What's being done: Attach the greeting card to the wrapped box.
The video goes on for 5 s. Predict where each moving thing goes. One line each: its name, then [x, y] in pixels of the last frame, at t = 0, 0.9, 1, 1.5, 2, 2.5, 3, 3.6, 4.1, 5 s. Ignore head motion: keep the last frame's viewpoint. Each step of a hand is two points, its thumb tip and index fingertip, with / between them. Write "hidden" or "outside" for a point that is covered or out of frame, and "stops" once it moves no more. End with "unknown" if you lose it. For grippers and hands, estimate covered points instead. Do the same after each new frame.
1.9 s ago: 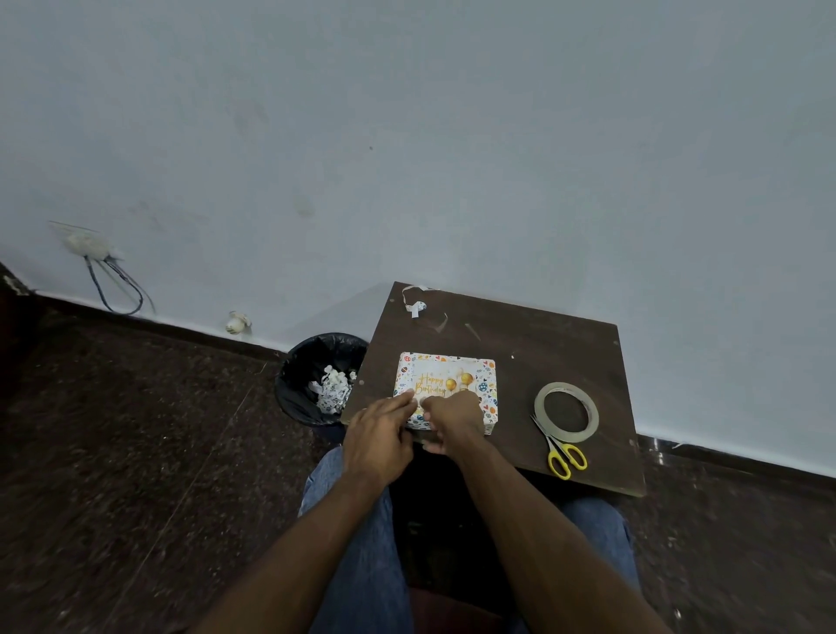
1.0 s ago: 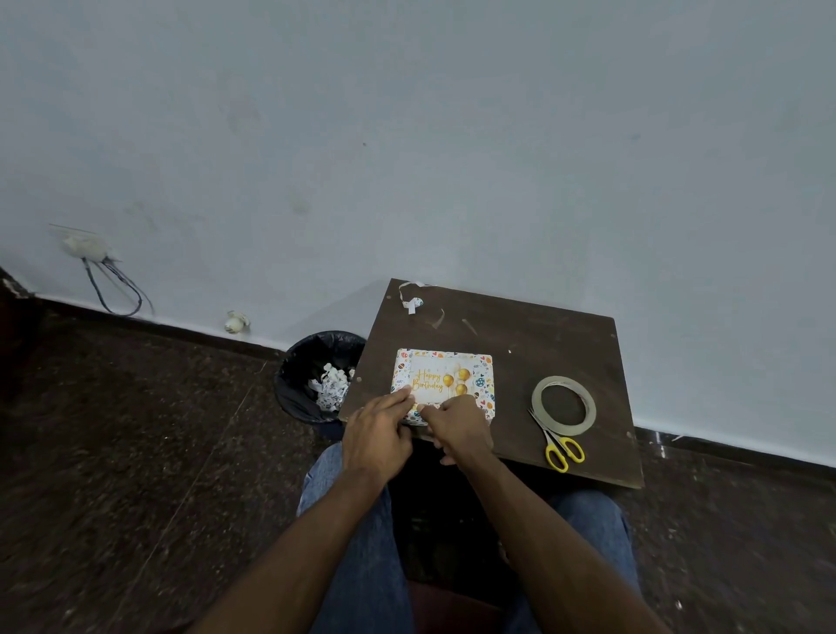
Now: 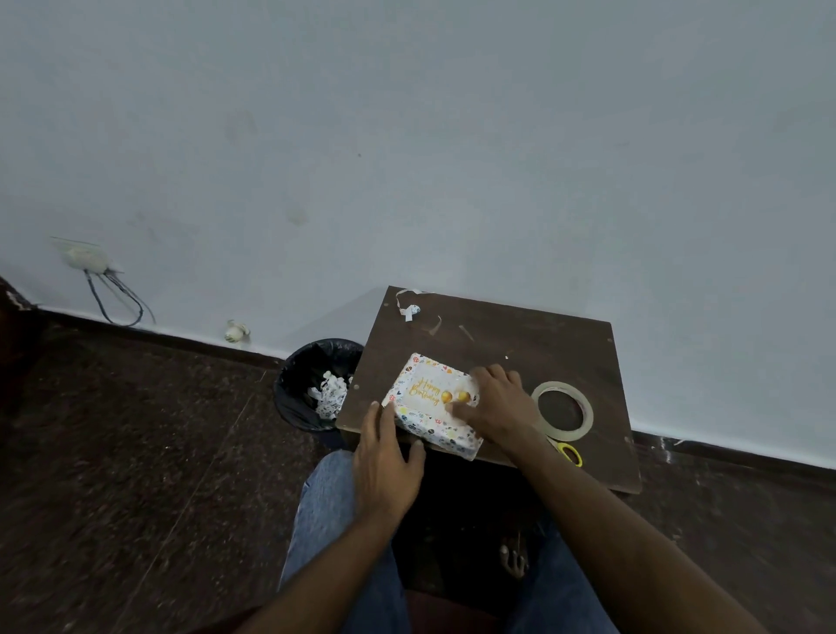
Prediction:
wrapped gift box with birthday card: [436, 404] [449, 406] [448, 408] [447, 404] [444, 403] [445, 400] [436, 381] stops
roll of clear tape: [562, 410] [562, 410] [562, 410] [562, 410] [560, 409] [566, 398] [525, 390] [503, 411] [497, 422] [493, 429]
left hand: [417, 441]/[389, 401] [451, 408]/[426, 365] [458, 412]/[434, 370] [452, 410]/[441, 370] [449, 410]/[445, 379] [464, 437]/[450, 380] [472, 408]/[471, 373] [478, 413]/[481, 423] [483, 412]/[479, 416] [481, 419]/[488, 427]
right hand: [450, 402]/[470, 373] [467, 413]/[469, 423] [467, 414]/[470, 425] [471, 410]/[467, 427] [547, 424]/[547, 427] [557, 411]/[555, 415] [519, 409]/[515, 408] [488, 426]/[488, 429] [490, 428]/[492, 409] [488, 432]/[490, 411]

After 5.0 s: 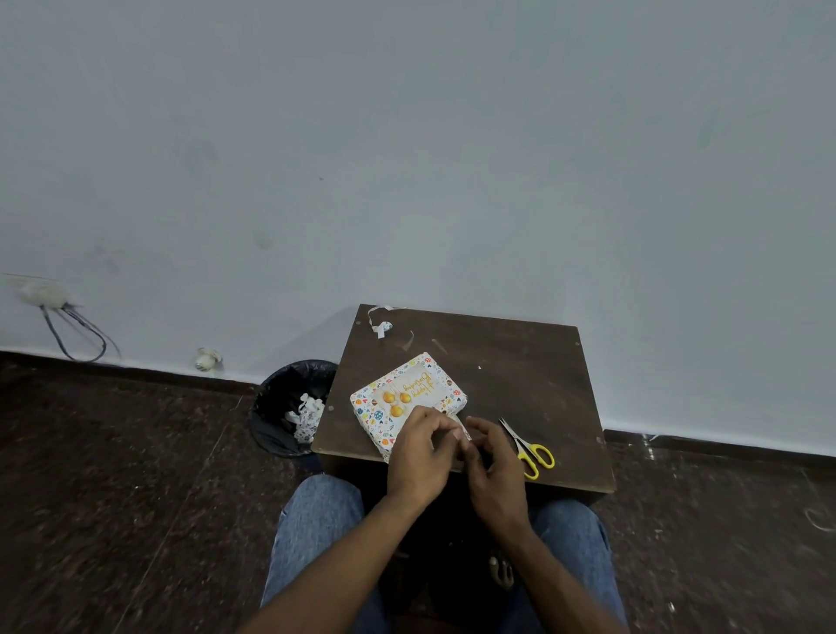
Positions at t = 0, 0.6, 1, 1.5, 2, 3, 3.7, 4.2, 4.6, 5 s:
roll of clear tape: [466, 441] [469, 446] [463, 451] [464, 452] [464, 455] [456, 462] [452, 464] [452, 468] stops
yellow-handled scissors: [526, 448] [526, 448] [526, 448] [526, 448] [526, 448] [520, 450] [499, 461] [489, 458] [492, 453] [490, 462]
left hand: [454, 431]/[461, 439] [460, 430]/[466, 435] [465, 436]/[457, 419] [462, 436]/[460, 413] [459, 435]/[462, 412] [449, 437]/[456, 414] [448, 443]/[456, 417] stops
right hand: [462, 444]/[463, 423] [462, 447]/[462, 428] [456, 454]/[463, 422] [457, 461]/[468, 418] [455, 469]/[466, 422] [522, 462]/[544, 459] [505, 481]/[521, 474] [496, 478]/[511, 465] [498, 465]/[519, 461] [501, 485]/[515, 469]

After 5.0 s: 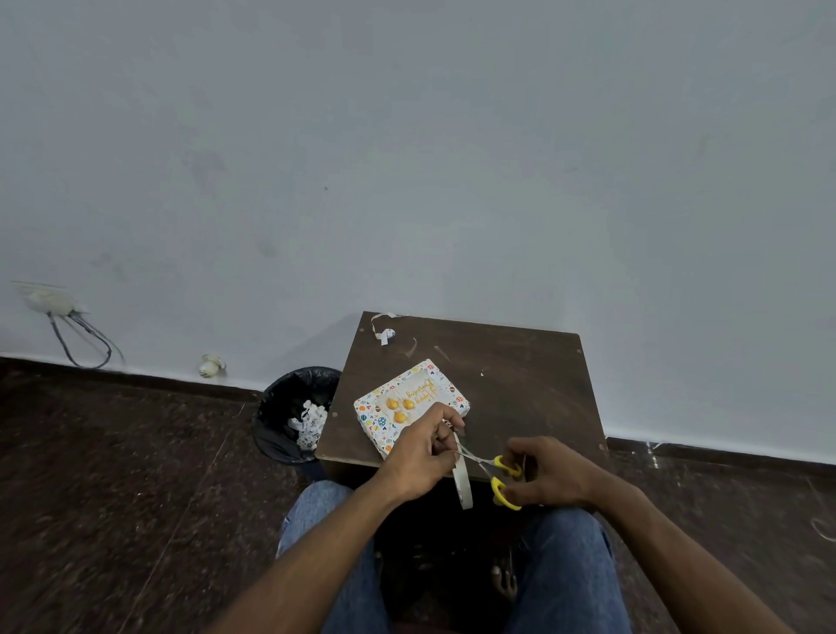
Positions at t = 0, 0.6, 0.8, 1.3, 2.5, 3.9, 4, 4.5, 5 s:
roll of clear tape: [461, 476] [459, 472] [461, 471] [465, 467] [507, 427] stops
yellow-handled scissors: [492, 468] [511, 462] [530, 448] [532, 448] hidden [536, 451] stops
left hand: [452, 453]/[462, 429] [450, 449]/[455, 422] [450, 448]/[456, 420] [463, 443]/[457, 415] [437, 431]/[432, 403] [424, 431]/[435, 397] [419, 428]/[408, 378] [415, 424]/[395, 384] [414, 425]/[401, 390]
right hand: [503, 491]/[517, 476] [512, 480]/[536, 482] [527, 460]/[559, 470] [504, 451]/[514, 457] [493, 447]/[509, 451] [443, 418]/[447, 430] [450, 418]/[449, 429] [463, 428]/[463, 437] [452, 413]/[451, 425]

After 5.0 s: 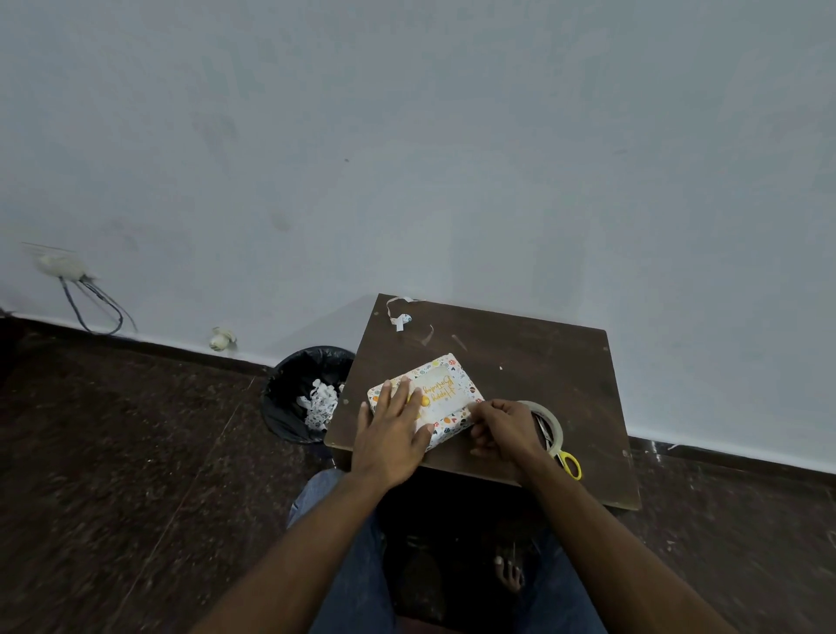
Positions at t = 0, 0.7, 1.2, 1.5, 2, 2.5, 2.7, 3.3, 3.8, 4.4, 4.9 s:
roll of clear tape: [534, 430] [534, 430] [534, 430] [534, 430] [534, 430] [534, 430] [531, 431] [523, 430] [504, 436] [501, 461] [494, 465]
left hand: [429, 420]/[417, 381] [427, 422]/[418, 387] [428, 421]/[419, 386] [428, 422]/[419, 387] [428, 423]/[419, 386] [429, 422]/[419, 386] [429, 421]/[420, 388] [453, 438]/[455, 415] [473, 432]/[478, 433] [470, 435]/[469, 442] [485, 445]/[482, 441]
right hand: [470, 409]/[468, 422] [458, 404]/[467, 419] [456, 402]/[472, 424] [458, 408]/[469, 429] [465, 412]/[469, 425] [476, 426]/[473, 436] [508, 436]/[509, 439] [518, 461]/[516, 454] [494, 469]/[495, 459] [493, 477]/[495, 478] [485, 481]/[480, 443]

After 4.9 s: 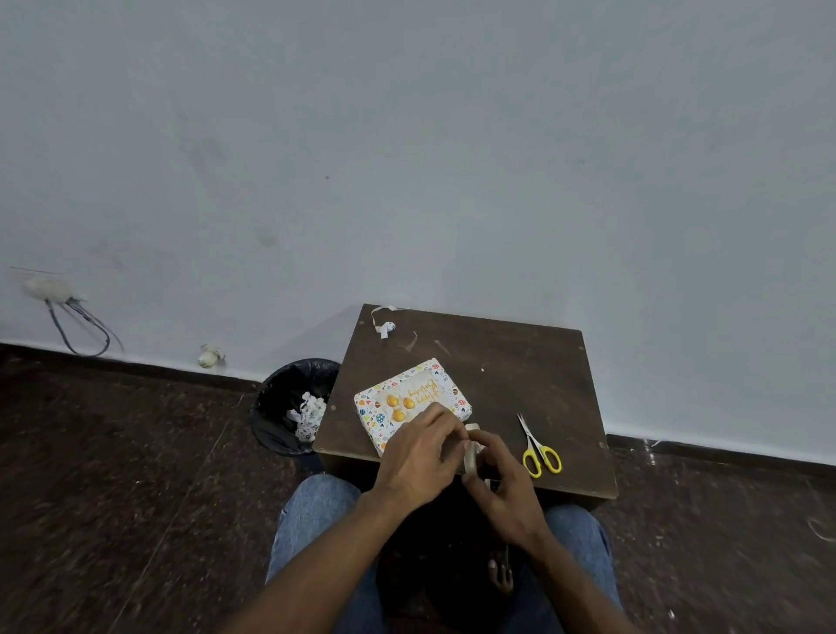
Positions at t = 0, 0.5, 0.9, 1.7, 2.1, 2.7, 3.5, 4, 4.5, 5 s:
roll of clear tape: [473, 456] [471, 466] [475, 467] [483, 478] [481, 479] [464, 460] [456, 469] [452, 473] [454, 480] [454, 483]
yellow-handled scissors: [537, 448] [537, 448] [537, 448] [537, 448] [537, 448] [537, 448] [529, 449] [513, 460] [498, 466] [498, 463]
left hand: [465, 439]/[462, 436] [464, 432]/[469, 421] [467, 434]/[471, 436] [469, 434]/[473, 434] [466, 436]/[470, 439] [465, 447]/[462, 426] [462, 447]/[462, 425] [451, 439]/[457, 424] [457, 449]/[464, 432] [455, 453]/[464, 434]
right hand: [466, 473]/[460, 437] [468, 474]/[463, 429] [471, 477]/[468, 424] [469, 470]/[469, 427] [470, 471]/[462, 433] [457, 470]/[465, 428] [526, 462]/[552, 471] [515, 474]/[519, 480] [504, 487]/[528, 477] [503, 477]/[523, 473]

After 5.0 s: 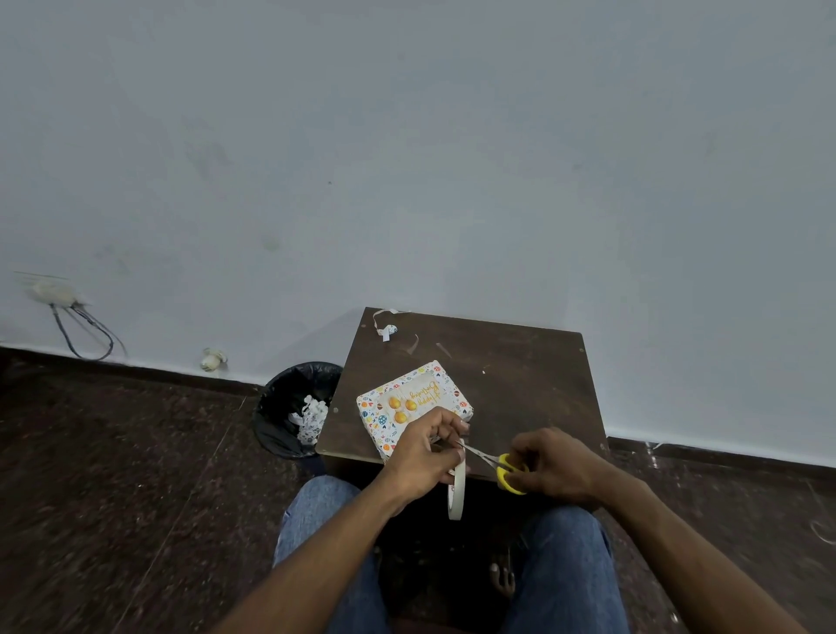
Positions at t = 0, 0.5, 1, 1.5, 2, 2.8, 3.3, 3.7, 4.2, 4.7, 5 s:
roll of clear tape: [456, 484] [453, 477] [459, 471] [459, 445] [468, 442] [517, 413] stops
yellow-handled scissors: [499, 464] [526, 452] stops
left hand: [457, 455]/[466, 435] [452, 449]/[459, 419] [461, 441]/[462, 413] [455, 432]/[445, 399] [454, 433]/[440, 399] [425, 430]/[430, 404] [430, 434]/[440, 413] [419, 438]/[433, 423] [396, 435]/[395, 418] stops
right hand: [504, 478]/[524, 474] [523, 463]/[553, 471] [515, 459]/[538, 470] [449, 475]/[463, 476] [458, 472]/[470, 477] [507, 434]/[509, 432] [443, 407]/[440, 424] [439, 426]/[437, 439] [427, 435]/[427, 448] [416, 431]/[419, 440] [414, 428]/[418, 438]

